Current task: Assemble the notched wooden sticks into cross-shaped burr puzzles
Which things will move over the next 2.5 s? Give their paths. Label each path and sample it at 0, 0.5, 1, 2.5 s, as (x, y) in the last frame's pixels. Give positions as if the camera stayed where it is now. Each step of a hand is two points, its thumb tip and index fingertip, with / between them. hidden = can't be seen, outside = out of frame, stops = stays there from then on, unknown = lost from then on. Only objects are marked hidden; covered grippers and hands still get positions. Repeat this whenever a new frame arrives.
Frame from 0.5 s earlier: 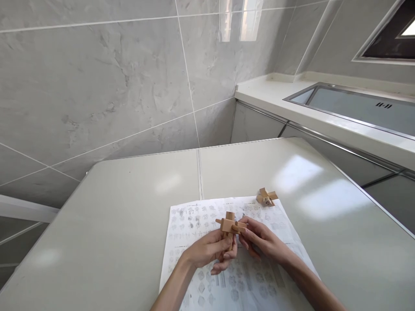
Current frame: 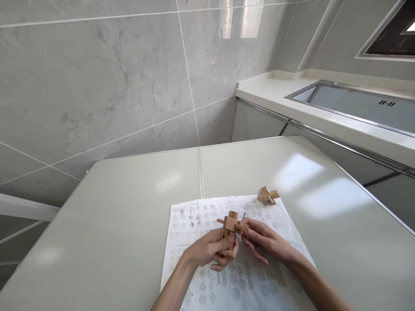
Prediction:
wooden cross burr puzzle: (233, 225) (233, 225) (234, 223) (250, 197)
left hand: (236, 239)/(231, 251) (237, 239)/(237, 252) (233, 236)/(234, 252) (235, 229)/(234, 240)
right hand: (244, 230)/(244, 239) (242, 228)/(242, 238) (242, 230)/(241, 239) (257, 205)/(253, 204)

